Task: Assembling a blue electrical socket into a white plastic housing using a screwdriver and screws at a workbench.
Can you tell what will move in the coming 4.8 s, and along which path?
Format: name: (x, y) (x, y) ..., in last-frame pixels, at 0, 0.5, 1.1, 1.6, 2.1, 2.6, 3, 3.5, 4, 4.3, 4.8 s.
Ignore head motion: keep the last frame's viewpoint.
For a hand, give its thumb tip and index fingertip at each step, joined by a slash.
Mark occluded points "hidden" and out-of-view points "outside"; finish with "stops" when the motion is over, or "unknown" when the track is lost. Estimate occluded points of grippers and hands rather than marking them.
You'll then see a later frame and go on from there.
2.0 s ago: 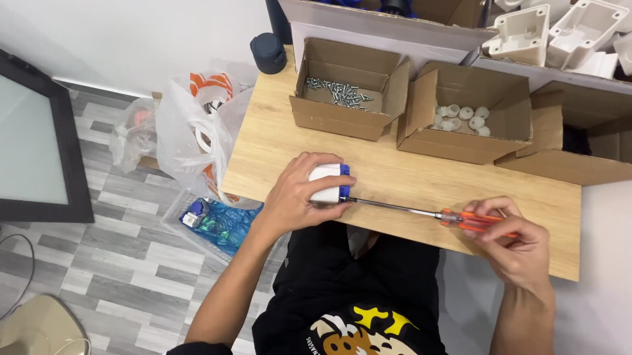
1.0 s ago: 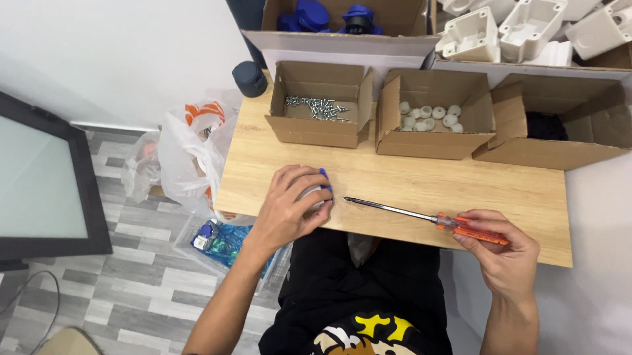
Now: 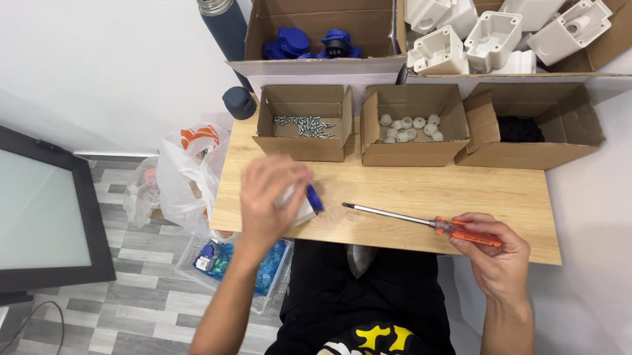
orange-handled screwdriver: (436, 224) (431, 219) (424, 230) (413, 225) (413, 224) (411, 218) stops
left hand: (309, 179)/(307, 174) (314, 197)/(309, 177) (309, 188)/(315, 184) (325, 221)/(322, 190) (324, 217)/(323, 197) (322, 221)/(323, 198) stops
right hand: (455, 245)/(467, 230) (455, 240)/(467, 222) (458, 244)/(460, 233) (445, 236)/(448, 226) (446, 228)/(443, 224) (441, 236)/(441, 216) (457, 209)/(434, 216) (434, 238)/(439, 216) (442, 231)/(444, 216) (443, 215)/(432, 208) (438, 230)/(442, 210)

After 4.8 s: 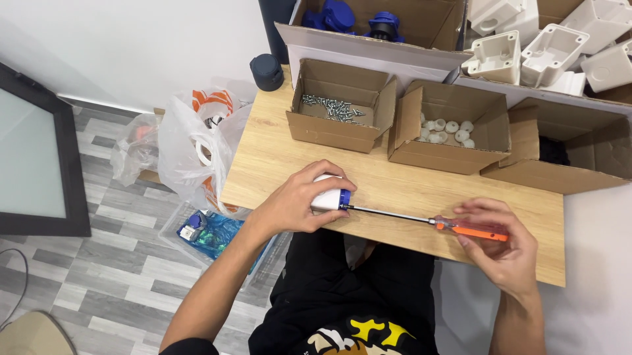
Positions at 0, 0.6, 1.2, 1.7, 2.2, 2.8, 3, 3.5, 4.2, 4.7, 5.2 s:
orange-handled screwdriver: (434, 222) (437, 223) (438, 219) (439, 219) (438, 221) (501, 215) (477, 225) (454, 216) (414, 194) (413, 188) (413, 188)
white plastic housing: (326, 193) (326, 194) (326, 194) (326, 190) (326, 182) (324, 177) (320, 182) (307, 174) (320, 163) (325, 185) (306, 177)
blue socket with flip lid: (345, 197) (345, 198) (345, 196) (344, 193) (344, 185) (342, 177) (337, 178) (326, 170) (339, 161) (349, 175) (404, 196)
black rubber gasket: hidden hidden hidden hidden hidden hidden hidden hidden hidden (340, 184) (403, 201)
small silver screw: (348, 207) (350, 208) (349, 206) (345, 204) (346, 204) (346, 192) (339, 193) (333, 182) hidden hidden hidden
left hand: (349, 215)/(355, 191) (349, 215)/(355, 191) (347, 209)/(353, 189) (348, 206)/(352, 184) (350, 196)/(349, 176) (348, 191)/(348, 171) (337, 197)/(344, 176) (334, 181)/(328, 182) (332, 148)/(335, 137) (338, 167)/(348, 168) (392, 238)/(387, 193)
right hand: (460, 239)/(469, 220) (465, 242)/(472, 230) (467, 242)/(478, 219) (474, 238)/(483, 243) (474, 237)/(477, 231) (534, 238)/(543, 224) (515, 249)/(522, 236) (488, 236)/(493, 223) (433, 214)/(441, 201) (338, 204)/(346, 162) (421, 209)/(397, 183)

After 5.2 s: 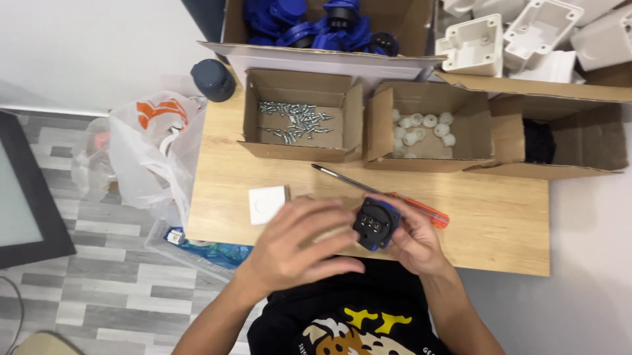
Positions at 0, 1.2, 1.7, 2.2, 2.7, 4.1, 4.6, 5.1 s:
orange-handled screwdriver: (385, 195) (385, 195) (385, 195) (390, 201) (432, 267) (419, 281) (403, 273) (401, 273)
blue socket with flip lid: (375, 224) (481, 277) (436, 249) (352, 208) (334, 197) (336, 200) (337, 207) (340, 205)
left hand: (365, 272)/(354, 233) (540, 167)/(564, 154) (441, 281)/(452, 223) (365, 220)/(354, 179) (355, 211)/(335, 169) (362, 207)/(342, 184) (361, 211)/(340, 189) (363, 210)/(345, 189)
right hand: (395, 232)/(370, 197) (503, 286)/(450, 238) (442, 257)/(411, 231) (401, 212)/(404, 195) (443, 279)/(452, 265) (439, 300)/(432, 276) (415, 294)/(422, 278) (412, 290)/(419, 276)

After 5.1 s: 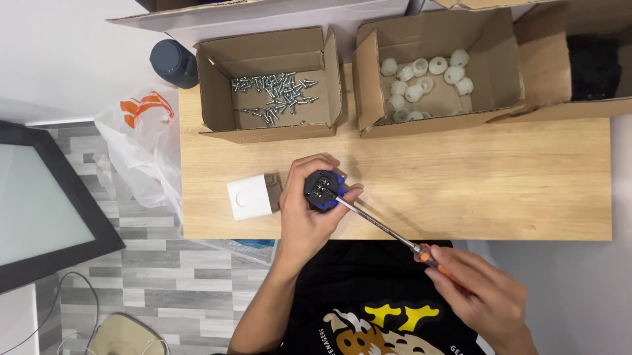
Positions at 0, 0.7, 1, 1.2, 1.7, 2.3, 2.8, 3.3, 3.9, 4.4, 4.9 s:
orange-handled screwdriver: (418, 249) (405, 262) (407, 260) (416, 263) (415, 253) (416, 253) (411, 264) (467, 257) (423, 182) (414, 176) (414, 176)
blue socket with flip lid: (324, 189) (328, 186) (326, 187) (330, 188) (326, 185) (326, 183) (333, 188) (315, 183) (331, 199) (364, 226) (363, 230)
left hand: (359, 189)/(333, 167) (360, 192)/(339, 166) (359, 188)/(335, 165) (362, 186)/(340, 164) (360, 184)/(335, 163) (360, 183)/(335, 161) (363, 187)/(344, 167) (354, 187)/(319, 158) (354, 223)/(316, 170) (386, 259)/(349, 192) (389, 277)/(338, 202)
right hand: (430, 268)/(437, 254) (431, 278)/(417, 259) (427, 284)/(422, 257) (433, 285)/(431, 260) (428, 277)/(439, 254) (427, 263)/(434, 253) (435, 282)/(421, 265) (483, 285)/(483, 257) (432, 200)/(433, 187) (388, 242)/(397, 206) (394, 240)/(389, 201)

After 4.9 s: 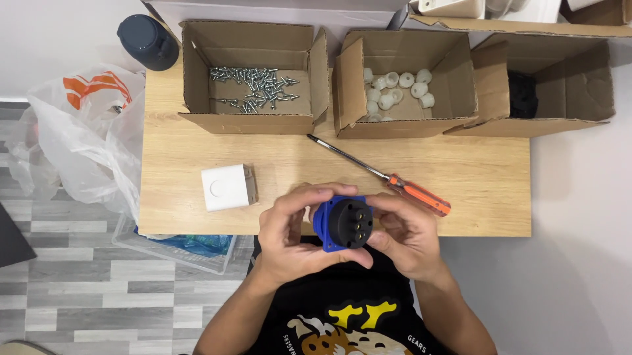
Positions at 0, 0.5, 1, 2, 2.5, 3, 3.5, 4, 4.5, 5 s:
blue socket with flip lid: (345, 223) (350, 214) (354, 207) (355, 218) (352, 218) (354, 226) (344, 230) (343, 224) (246, 48) outside
left hand: (372, 264)/(331, 191) (363, 238)/(362, 195) (348, 247)/(314, 202) (352, 258)/(336, 231) (341, 253)/(329, 213) (351, 256)/(338, 233) (345, 267)/(340, 197) (344, 254)/(343, 199) (257, 103)/(183, 5) (181, 132)/(167, 104)
right hand: (369, 236)/(364, 200) (369, 222)/(363, 184) (391, 202)/(360, 175) (384, 222)/(362, 190) (372, 212)/(345, 190) (369, 243)/(364, 190) (352, 253)/(356, 225) (358, 240)/(355, 225) (333, 223)/(333, 192) (335, 220)/(330, 200)

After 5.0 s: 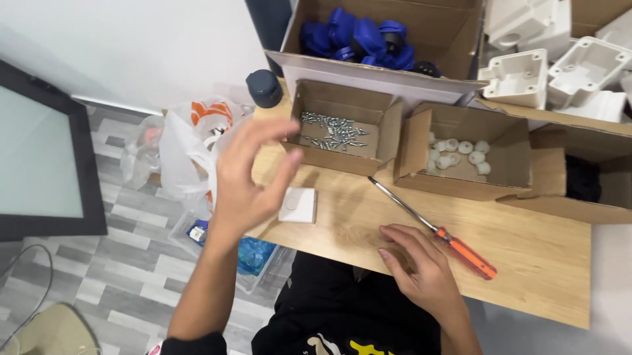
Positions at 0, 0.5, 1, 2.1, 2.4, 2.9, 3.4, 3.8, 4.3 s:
white plastic housing: (298, 205) (305, 212) (348, 230) (383, 237) (390, 240) (382, 236) (380, 237) (389, 238) (386, 238)
left hand: (299, 149)/(297, 129) (315, 232)/(309, 189) (341, 236)/(349, 203) (374, 266)/(373, 214) (376, 266)/(378, 211) (380, 264)/(374, 212) (381, 258)/(384, 213) (380, 254)/(381, 211) (388, 271)/(384, 222)
right hand: (384, 252)/(382, 232) (378, 253)/(376, 238) (380, 259)/(382, 233) (401, 271)/(412, 215) (391, 267)/(414, 218) (388, 265)/(408, 220) (392, 260)/(405, 221) (404, 261)/(412, 222) (396, 260)/(405, 219)

